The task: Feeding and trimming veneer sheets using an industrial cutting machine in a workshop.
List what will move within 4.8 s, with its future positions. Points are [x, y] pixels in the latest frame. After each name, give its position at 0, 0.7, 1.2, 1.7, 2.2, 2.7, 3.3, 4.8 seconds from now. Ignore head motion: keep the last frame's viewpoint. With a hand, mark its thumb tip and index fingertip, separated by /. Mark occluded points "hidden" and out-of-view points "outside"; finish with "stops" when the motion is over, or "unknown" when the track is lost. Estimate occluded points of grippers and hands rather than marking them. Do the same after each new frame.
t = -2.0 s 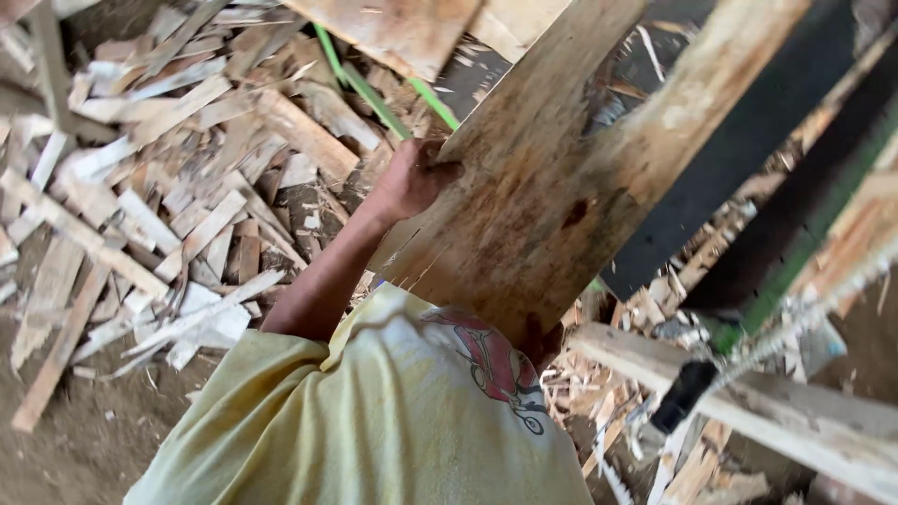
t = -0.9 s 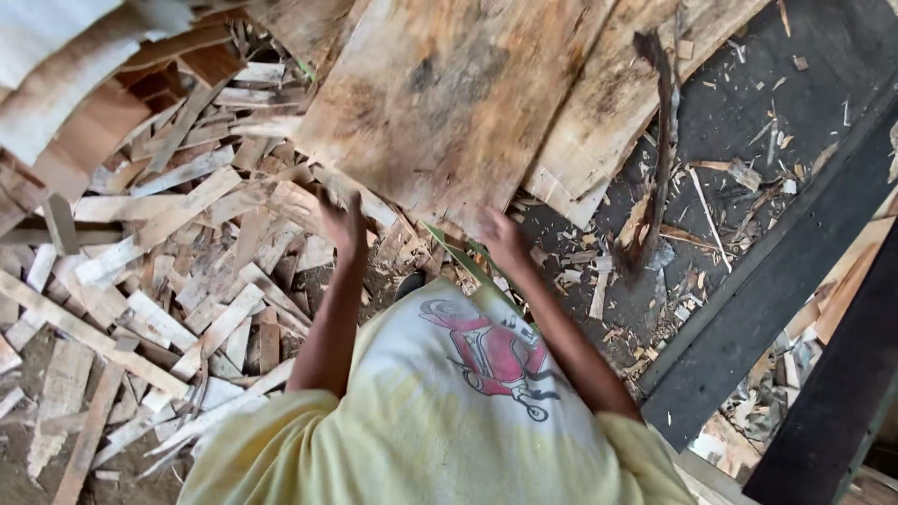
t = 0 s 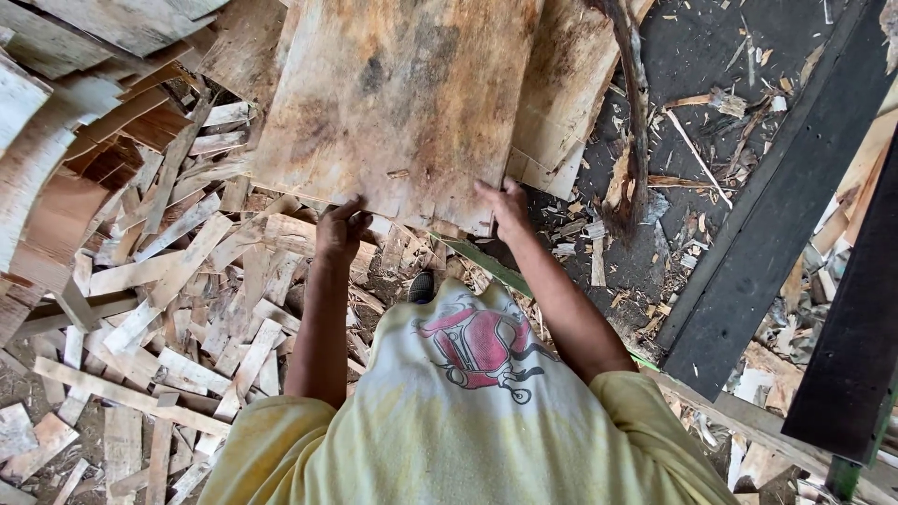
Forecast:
large stained veneer sheet: [400, 91] [468, 138] [471, 126] [489, 117] [472, 121] [530, 145] [532, 167] [488, 135]
left hand: [354, 198]/[361, 202] [354, 239]/[316, 232] [359, 199]/[317, 175] [341, 165]/[356, 164] [503, 211]/[490, 214] [404, 178]/[373, 145] [407, 244]/[418, 246] [436, 222]/[392, 214]
right hand: [474, 187]/[488, 182] [530, 228]/[562, 207] [461, 236]/[467, 209] [446, 241]/[455, 207] [497, 159]/[514, 167] [698, 220]/[705, 197] [733, 340]/[752, 332] [489, 276]/[502, 235]

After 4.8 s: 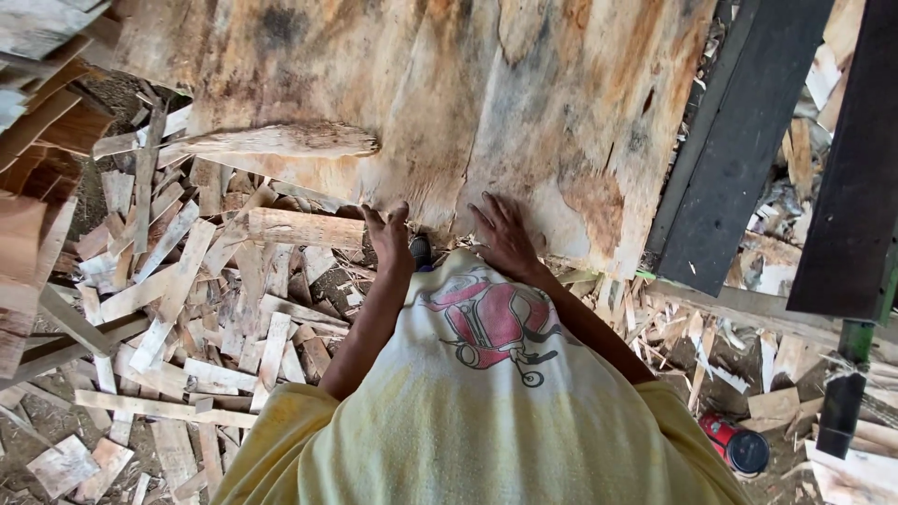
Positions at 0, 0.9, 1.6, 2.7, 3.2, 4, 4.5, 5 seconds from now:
large stained veneer sheet: [435, 105] [443, 97] [474, 104] [493, 116] [477, 119] [507, 121] [481, 130] [481, 130]
narrow pale veneer strip: hidden hidden hidden hidden hidden [741, 267] [684, 296] [715, 277]
left hand: [403, 207]/[360, 209] [469, 191]/[449, 175] [535, 272]/[549, 206] [571, 262]/[588, 219] [589, 252]/[592, 219] [587, 240]/[608, 207] [662, 342]/[653, 321] [650, 329]/[645, 303]
right hand: [470, 250]/[473, 205] [509, 242]/[530, 201] [786, 228]/[780, 220] [678, 310]/[674, 300] [624, 316]/[689, 329] [690, 346]/[678, 346] [640, 412]/[643, 410] [646, 395]/[660, 377]

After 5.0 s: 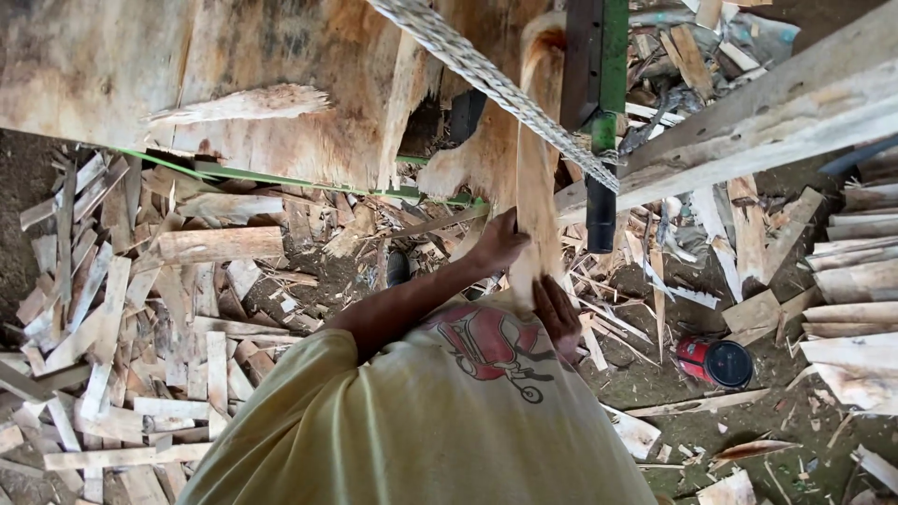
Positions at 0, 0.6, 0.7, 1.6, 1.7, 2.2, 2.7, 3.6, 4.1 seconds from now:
large stained veneer sheet: [246, 77] [246, 77] [246, 77] [246, 77] [246, 77] outside [175, 42] [162, 44] [162, 44]
narrow pale veneer strip: [537, 161] [317, 99] [260, 75] [270, 20] stops
brown veneer piece with ragged end: hidden hidden hidden [488, 49] [488, 49] [506, 49] [495, 47] [502, 81] [477, 87]
left hand: [528, 240]/[523, 216] [303, 129]/[306, 105] [266, 117]/[249, 81] [399, 107]/[381, 69] [396, 105]/[380, 68] [387, 104]/[378, 76] [398, 119]/[397, 102] [420, 152]/[421, 165] [382, 161]/[377, 149]
right hand: [535, 305]/[540, 283] [535, 236]/[567, 215] [538, 230]/[557, 214] [441, 133]/[448, 124] [435, 126]/[442, 118] [420, 96]/[425, 96] [422, 117]/[438, 133] [566, 210]/[569, 208] [536, 217]/[538, 209]

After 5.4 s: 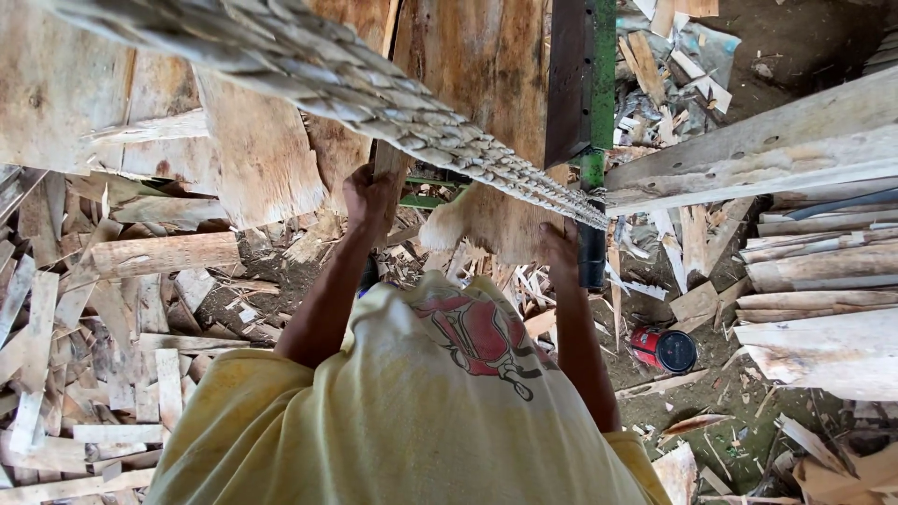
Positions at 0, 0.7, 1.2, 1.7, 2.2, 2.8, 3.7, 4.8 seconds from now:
brown veneer piece with ragged end: [470, 98] [474, 94] [481, 76] [476, 44] [456, 48] [430, 70] [463, 105] [455, 120]
green cutter blade lever with black handle: [586, 84] [587, 87] [586, 79] [588, 66] [555, 67] [569, 81] [554, 90] [566, 92]
left hand: [387, 170]/[392, 171] [396, 183]/[402, 181] [394, 145]/[398, 139] [399, 107]/[398, 91] [382, 74]/[381, 64] [359, 128]/[364, 125] [420, 231]/[424, 208] [422, 191]/[430, 178]
right hand: [543, 224]/[554, 209] [597, 257]/[593, 210] [565, 258]/[586, 222] [562, 257]/[583, 221] [532, 251]/[557, 219] [556, 255]/[560, 236] [461, 225]/[480, 203] [560, 262]/[551, 242]

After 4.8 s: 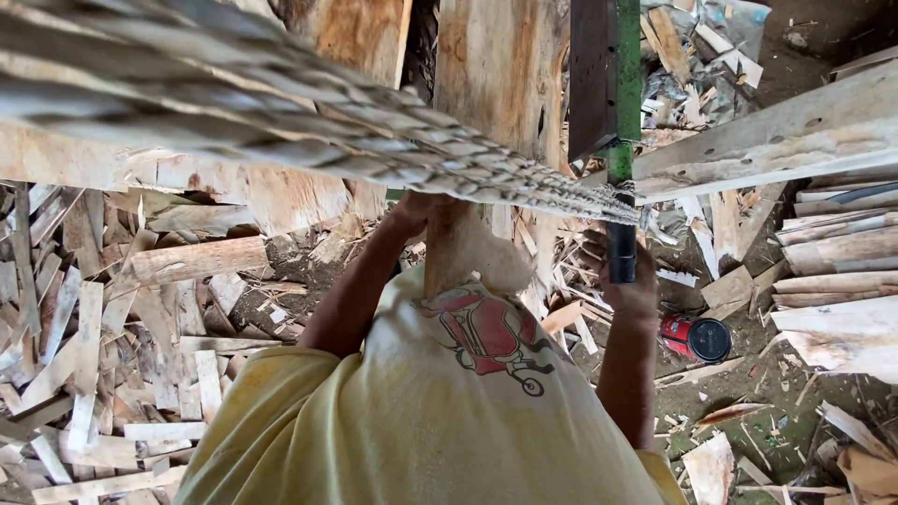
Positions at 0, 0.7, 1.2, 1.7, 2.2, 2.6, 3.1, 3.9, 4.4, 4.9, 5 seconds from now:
brown veneer piece with ragged end: [494, 112] [505, 103] [509, 91] [509, 90] [511, 89] [510, 89] [503, 92] [504, 71] [491, 93] [466, 115] [466, 110]
green cutter blade lever with black handle: [610, 77] [601, 82] [601, 86] [601, 90] [603, 86] [601, 84] [595, 82] [611, 64] [604, 75] [589, 101] [590, 101]
left hand: [462, 183]/[469, 171] [473, 162]/[467, 139] [475, 158]/[462, 125] [472, 157]/[461, 126] [479, 155]/[464, 126] [476, 160]/[461, 129] [471, 159]/[453, 132] [458, 125]/[479, 122] [452, 144]/[445, 125] [412, 54]/[379, 41] [413, 46]/[382, 33]
right hand: [607, 245]/[595, 227] [580, 244]/[603, 211] [574, 244]/[600, 216] [576, 241]/[602, 212] [576, 239]/[600, 216] [579, 238]/[605, 211] [579, 234]/[602, 205] [581, 232]/[597, 211] [574, 215]/[590, 191] [580, 222]/[589, 205] [582, 220]/[590, 197]

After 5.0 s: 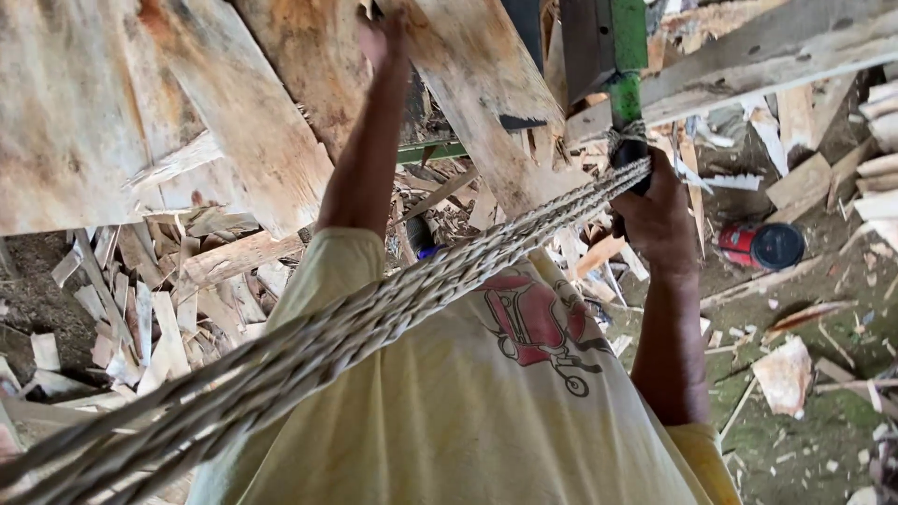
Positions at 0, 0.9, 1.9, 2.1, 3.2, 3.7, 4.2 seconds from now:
brown veneer piece with ragged end: [470, 70] [312, 51] [318, 42] [307, 33] [478, 100] [491, 77] [491, 79]
green cutter blade lever with black handle: [610, 42] [622, 51] [576, 59] [602, 49] outside outside outside
left hand: [399, 11]/[364, 3] [358, 58]/[350, 51] [413, 61]/[405, 58] [414, 75]/[407, 64] [454, 139]/[442, 109] [449, 119]/[437, 105] [482, 162]/[473, 138]
right hand: [617, 186]/[624, 157] [621, 194]/[629, 173] [576, 193]/[599, 165] [581, 188]/[603, 163] [739, 165]/[761, 143] [744, 157]/[764, 137] [725, 156]/[749, 136]

